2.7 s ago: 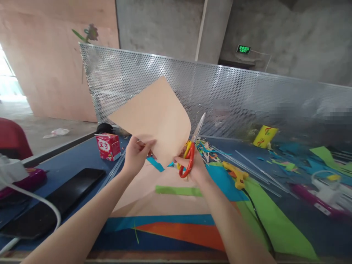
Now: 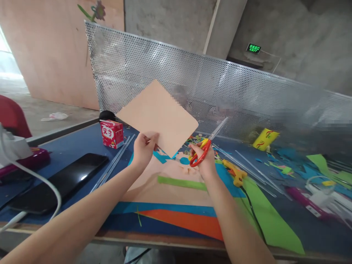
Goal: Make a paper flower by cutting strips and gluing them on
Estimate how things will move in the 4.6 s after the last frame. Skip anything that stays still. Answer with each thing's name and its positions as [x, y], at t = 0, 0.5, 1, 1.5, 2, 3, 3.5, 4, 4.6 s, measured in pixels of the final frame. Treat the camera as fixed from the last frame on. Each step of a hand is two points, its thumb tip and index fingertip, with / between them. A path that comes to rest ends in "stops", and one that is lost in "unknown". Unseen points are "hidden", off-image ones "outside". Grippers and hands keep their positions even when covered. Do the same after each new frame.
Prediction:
peach paper sheet: [158, 117] [169, 125] [142, 107] [151, 109] [150, 108] [147, 106] stops
red and yellow scissors: [208, 142] [227, 140] [196, 164] [189, 165] [187, 165] [187, 164] stops
left hand: [158, 134]/[154, 137] [161, 136]/[159, 139] [138, 122]/[137, 126] [145, 125]/[144, 128] [145, 126]/[144, 130] stops
right hand: [192, 143]/[197, 146] [217, 142]/[226, 144] [192, 154]/[196, 159] [181, 162]/[186, 173] [177, 167]/[183, 175] [178, 162]/[185, 173] stops

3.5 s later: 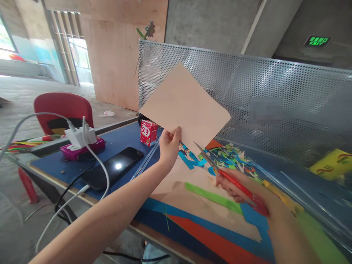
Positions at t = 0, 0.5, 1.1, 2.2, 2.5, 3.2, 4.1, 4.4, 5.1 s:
peach paper sheet: [185, 108] [184, 108] [185, 109] [189, 112] [187, 112] [187, 112] [188, 113] [188, 113] [191, 114]
left hand: [180, 127]/[177, 132] [180, 127]/[178, 132] [182, 127]/[178, 133] [184, 129]/[180, 136] [184, 129]/[179, 137] [183, 129]/[177, 138] [185, 130]/[181, 136] [184, 130]/[181, 135] [187, 132]/[181, 140]

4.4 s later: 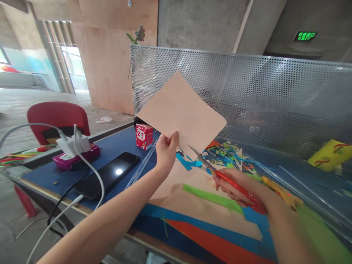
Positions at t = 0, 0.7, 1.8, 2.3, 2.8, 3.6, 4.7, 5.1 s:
peach paper sheet: [181, 114] [184, 116] [185, 115] [187, 115] [187, 116] [190, 118] [186, 127] [190, 131]
left hand: [178, 132]/[175, 137] [181, 133]/[175, 142] [183, 134]/[178, 142] [183, 136]/[179, 143] [184, 136]/[179, 142] [185, 137]/[180, 145] [182, 134]/[180, 130] [183, 134]/[181, 130]

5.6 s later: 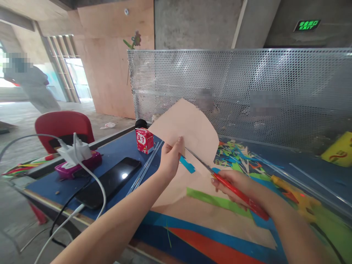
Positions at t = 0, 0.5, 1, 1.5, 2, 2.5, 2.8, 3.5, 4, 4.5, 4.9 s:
peach paper sheet: [189, 131] [190, 130] [191, 131] [193, 134] [196, 136] [188, 138] [192, 136] [191, 135] [184, 133] [185, 132] [188, 133]
left hand: [183, 137]/[182, 132] [184, 138]/[184, 135] [186, 138]/[185, 135] [186, 139]/[186, 136] [186, 139]/[186, 136] [178, 134]/[177, 131] [178, 134]/[177, 132] [177, 133]/[177, 131] [178, 134]/[179, 132] stops

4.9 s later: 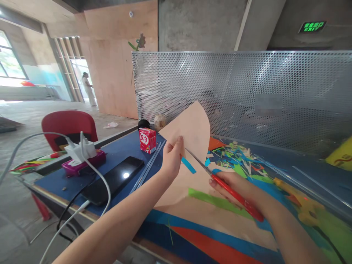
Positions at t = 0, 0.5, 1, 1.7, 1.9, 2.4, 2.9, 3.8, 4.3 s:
peach paper sheet: [191, 133] [191, 133] [191, 134] [192, 134] [192, 135] [191, 135] [193, 135] [198, 137] [199, 137]

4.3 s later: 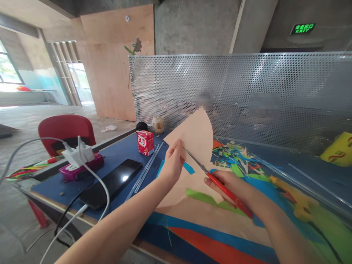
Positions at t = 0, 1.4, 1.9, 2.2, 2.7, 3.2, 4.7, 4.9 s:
peach paper sheet: [195, 138] [196, 141] [200, 141] [200, 141] [200, 145] [204, 145] [207, 147] [208, 147]
left hand: [183, 140]/[187, 139] [183, 140]/[186, 138] [184, 141]/[188, 137] [185, 142]/[188, 138] [182, 139]/[184, 131] stops
right hand: [200, 181]/[216, 188] [201, 179]/[213, 188] [200, 179]/[215, 188] [200, 179]/[214, 188] [201, 179]/[213, 187] [200, 178]/[211, 186] [202, 172]/[210, 186] [202, 173]/[212, 186]

